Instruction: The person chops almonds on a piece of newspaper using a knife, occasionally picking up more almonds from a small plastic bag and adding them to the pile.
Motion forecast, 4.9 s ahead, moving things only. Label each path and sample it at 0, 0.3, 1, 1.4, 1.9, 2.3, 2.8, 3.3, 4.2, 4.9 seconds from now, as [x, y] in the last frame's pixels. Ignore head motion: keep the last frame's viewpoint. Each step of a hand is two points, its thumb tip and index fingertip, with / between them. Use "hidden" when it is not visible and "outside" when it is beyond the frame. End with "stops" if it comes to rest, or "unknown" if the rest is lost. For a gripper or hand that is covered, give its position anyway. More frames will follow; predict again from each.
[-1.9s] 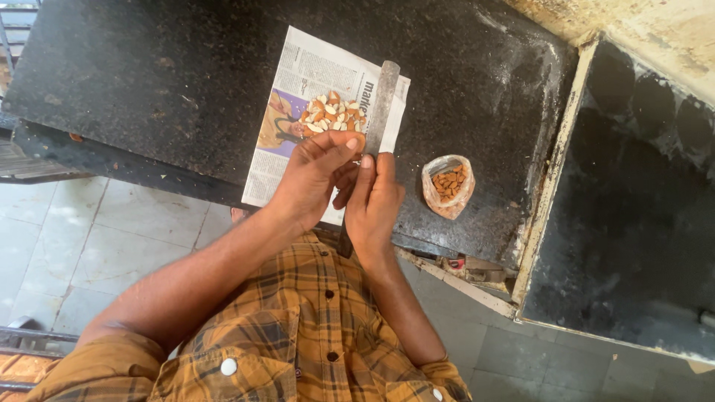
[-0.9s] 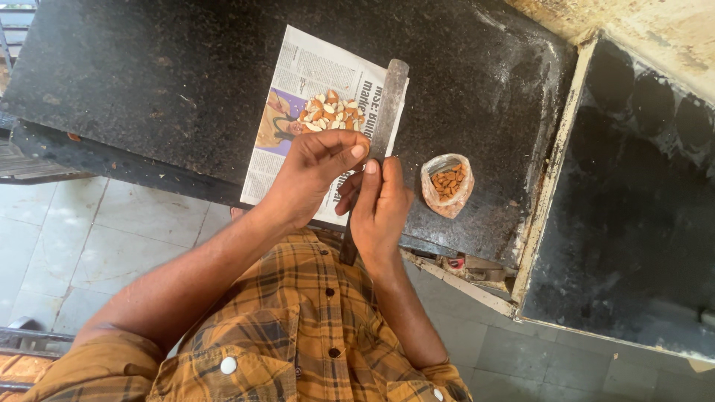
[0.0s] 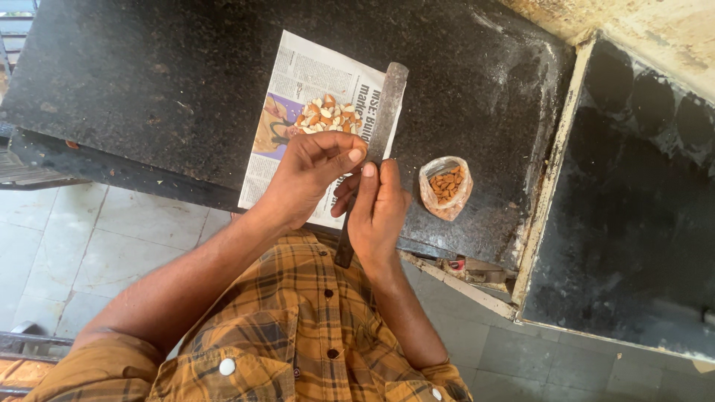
long flat metal knife: [373, 162] [372, 162] [372, 165] [373, 164] [369, 161] [367, 155] [365, 135] [373, 141] [422, 184] [464, 228]
left hand: [357, 151]/[365, 154] [357, 153]/[366, 155] [360, 150]/[366, 158] [365, 151]/[369, 162] [361, 150]/[368, 157] [363, 139]/[368, 148] [354, 115]/[356, 115] [336, 113]/[339, 103] [422, 147]/[427, 151] [432, 186]/[447, 173]
right hand: [365, 163]/[357, 179] [365, 165]/[358, 179] [368, 159]/[355, 173] [373, 159]/[356, 170] [382, 154]/[351, 162] [379, 138]/[351, 152] [379, 105]/[353, 127] [382, 119]/[365, 133] [430, 167]/[418, 169] [473, 213]/[459, 219]

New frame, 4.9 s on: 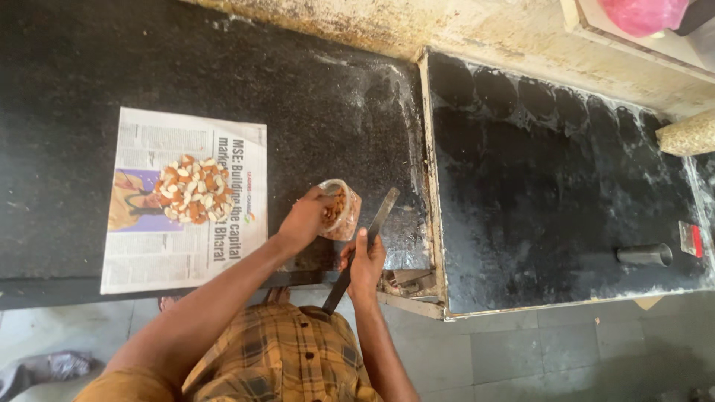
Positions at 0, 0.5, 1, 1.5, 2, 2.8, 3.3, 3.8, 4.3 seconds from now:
long flat metal knife: [363, 247] [366, 238] [367, 235] [355, 242] [356, 241] [346, 238] stops
brown almond: hidden [336, 201] [341, 225] [328, 230] [329, 230] [334, 213] [333, 213] [337, 215] [342, 215]
left hand: [323, 218]/[333, 200] [331, 205]/[337, 194] [337, 224]/[341, 220] [323, 233]/[326, 228] [324, 231]/[325, 225] [328, 214]/[334, 213] [328, 214]/[333, 214] [331, 214]/[336, 216] [337, 214]/[342, 215]
right hand: [364, 230]/[357, 239] [351, 227]/[358, 231] [347, 226]/[359, 226] [335, 233]/[345, 233] [335, 233]/[347, 233] [343, 226]/[339, 234] [340, 223]/[336, 232] [340, 223]/[336, 234] [346, 223]/[339, 231]

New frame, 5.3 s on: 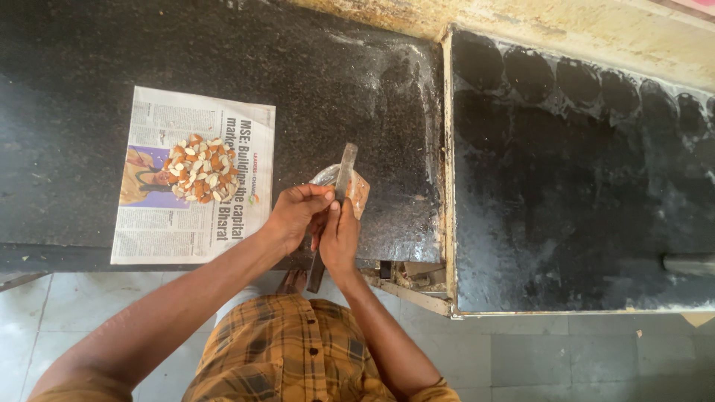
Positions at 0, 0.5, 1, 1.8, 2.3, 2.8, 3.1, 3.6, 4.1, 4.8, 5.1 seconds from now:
long flat metal knife: [334, 214] [331, 209] [334, 192] [270, 170] [261, 169] [296, 204] [320, 221] [363, 248] [367, 243] [322, 222] [263, 193]
brown almond: [333, 193] [330, 185] [333, 168] [268, 144] hidden hidden hidden hidden hidden hidden hidden
brown almond: hidden hidden hidden hidden hidden hidden hidden hidden hidden [278, 185] [250, 168]
left hand: [328, 193]/[330, 196] [325, 185]/[328, 192] [329, 163]/[334, 171] [264, 147]/[271, 153] [229, 147]/[228, 144] [210, 132]/[221, 138] [251, 150]/[260, 148] [338, 175]/[346, 166] [348, 178]/[349, 177] [275, 189]/[281, 184] [243, 170]/[250, 170]
right hand: [335, 199]/[323, 209] [334, 193]/[319, 200] [339, 169]/[322, 180] [268, 146]/[253, 152] [246, 144]/[246, 156] [290, 179]/[291, 188] [319, 195]/[319, 206] [375, 222]/[365, 239] [375, 217]/[366, 229] [333, 196]/[317, 214] [258, 176]/[254, 185]

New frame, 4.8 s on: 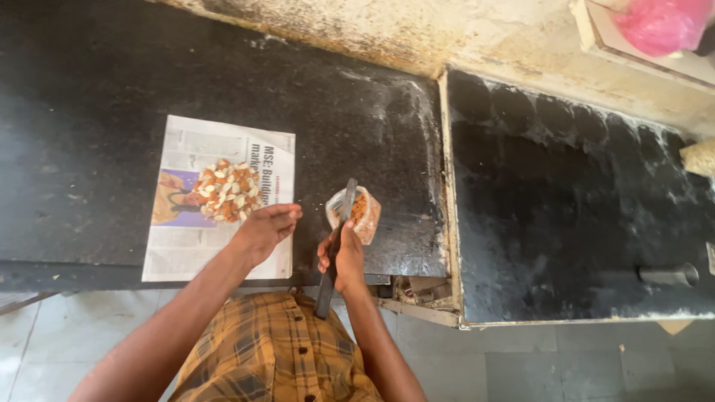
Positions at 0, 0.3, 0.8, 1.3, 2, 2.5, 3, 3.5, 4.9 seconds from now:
long flat metal knife: [337, 246] [289, 217] [243, 198] [233, 187] [233, 183] [235, 186] [249, 188] [272, 214] [287, 230]
brown almond: [296, 211] [275, 194] [234, 173] [222, 165] [225, 165] [228, 166] [241, 166] [266, 190] [277, 208]
left hand: [294, 214]/[298, 210] [269, 195]/[275, 196] [229, 171]/[237, 175] [216, 164]/[230, 171] [218, 165]/[232, 169] [223, 166]/[231, 173] [235, 165]/[244, 174] [260, 188]/[267, 198] [270, 209]/[277, 214]
right hand: [349, 222]/[333, 238] [287, 201]/[280, 210] [234, 180]/[230, 186] [225, 175]/[228, 193] [224, 175]/[228, 192] [226, 174]/[229, 191] [242, 175]/[240, 189] [268, 198]/[269, 210] [279, 218]/[281, 222]

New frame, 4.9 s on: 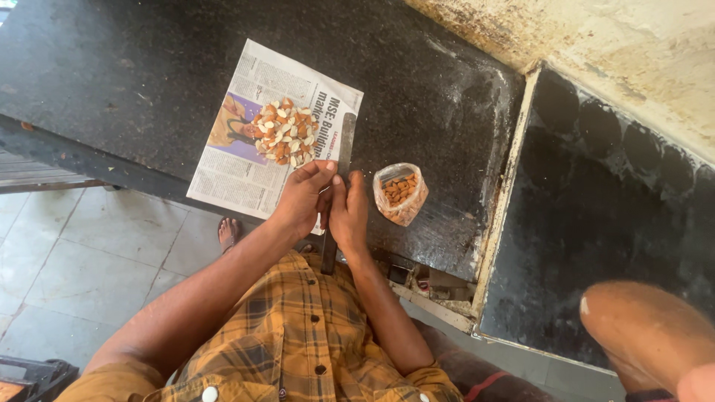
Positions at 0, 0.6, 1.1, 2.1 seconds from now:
long flat metal knife: [340, 191] [342, 186] [346, 179] [350, 175]
brown almond: [335, 165] [337, 162] [342, 154] [347, 155]
left hand: [329, 164]/[333, 172] [333, 160]/[337, 168] [337, 154]/[340, 163] [342, 153]/[346, 162]
right hand: [336, 177]/[335, 180] [340, 172]/[338, 176] [344, 167]/[343, 173] [348, 166]/[347, 174]

